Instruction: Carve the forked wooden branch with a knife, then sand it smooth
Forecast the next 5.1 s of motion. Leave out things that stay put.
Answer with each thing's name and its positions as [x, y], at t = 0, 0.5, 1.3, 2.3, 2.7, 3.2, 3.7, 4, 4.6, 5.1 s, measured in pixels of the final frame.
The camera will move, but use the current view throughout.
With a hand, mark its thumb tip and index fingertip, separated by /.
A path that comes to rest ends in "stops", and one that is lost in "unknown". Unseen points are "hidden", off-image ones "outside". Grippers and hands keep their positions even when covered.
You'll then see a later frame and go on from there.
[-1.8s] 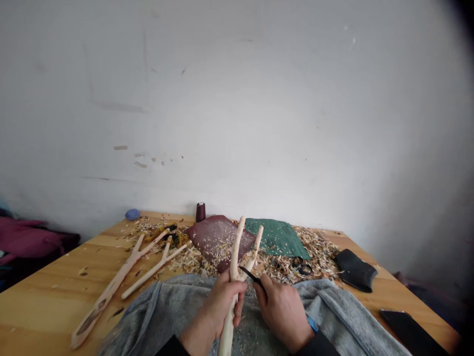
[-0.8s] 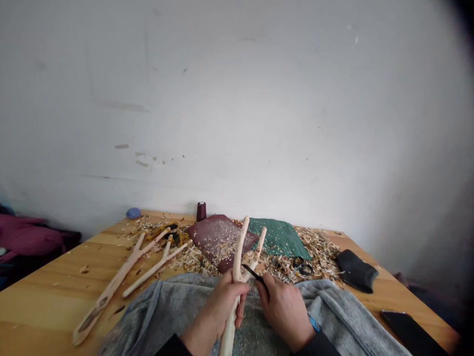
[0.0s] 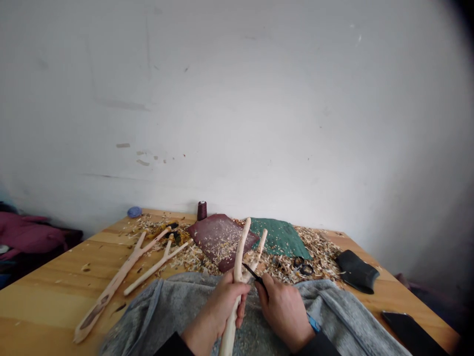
carving knife with dark blade and blue handle: [260, 280] [260, 278] [259, 280] [257, 283] [258, 283] [270, 273] [256, 283] [270, 273] [257, 281] [257, 283]
right hand: [261, 282]/[264, 290] [261, 281]/[264, 289] [260, 283]/[262, 290] [259, 285]/[261, 292] [259, 286]/[261, 293] [268, 276]/[271, 283] [257, 286]/[260, 293] [268, 276]/[271, 283] [259, 284]/[262, 292] [260, 285]/[262, 291]

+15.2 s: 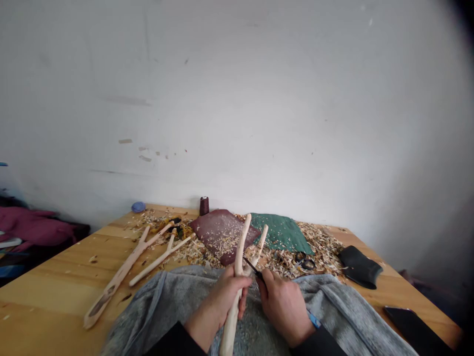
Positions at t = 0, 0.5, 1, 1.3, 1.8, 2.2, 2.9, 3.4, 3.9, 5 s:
carving knife with dark blade and blue handle: [259, 275] [265, 271] [260, 275] [260, 275] [258, 276] [266, 270] [266, 270] [271, 268] [263, 275] [261, 278]
left hand: [254, 278]/[248, 276] [254, 279]/[250, 277] [254, 277]/[248, 276] [254, 276]/[247, 276] [254, 276]/[247, 276] [255, 277]/[250, 275] [252, 276]/[247, 277] [249, 275]/[246, 283] [246, 278]/[244, 288] [248, 281]/[247, 294]
right hand: [263, 279]/[264, 285] [267, 275]/[268, 280] [263, 278]/[265, 284] [262, 279]/[263, 285] [263, 280]/[263, 286] [268, 274]/[270, 279] [267, 274]/[269, 279] [268, 270]/[272, 278] [265, 274]/[268, 283] [260, 277]/[262, 285]

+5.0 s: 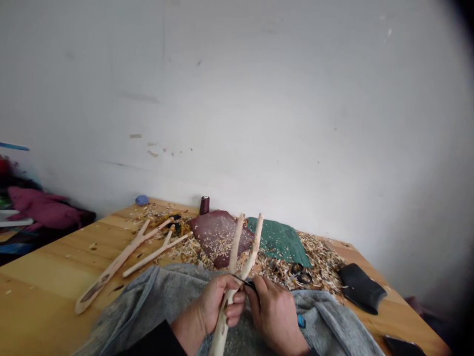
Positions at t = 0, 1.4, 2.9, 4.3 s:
pale forked wooden branch: [234, 284] [235, 290] [239, 296] [239, 298]
carving knife with dark blade and blue handle: [252, 286] [254, 280] [248, 292] [247, 295]
left hand: [238, 287]/[236, 300] [252, 307]/[244, 306] [246, 321]/[251, 317] [246, 319]/[248, 318]

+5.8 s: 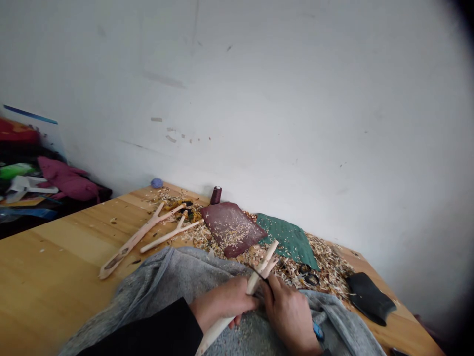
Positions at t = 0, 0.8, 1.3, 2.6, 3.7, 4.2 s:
carving knife with dark blade and blue handle: [265, 281] [260, 288] [260, 286] [263, 285] [258, 287] [257, 289]
right hand: [267, 282]/[266, 289] [261, 287]/[261, 296] [261, 286]/[263, 295] [264, 285]/[265, 294] [262, 287]/[263, 296] [260, 288]/[261, 298]

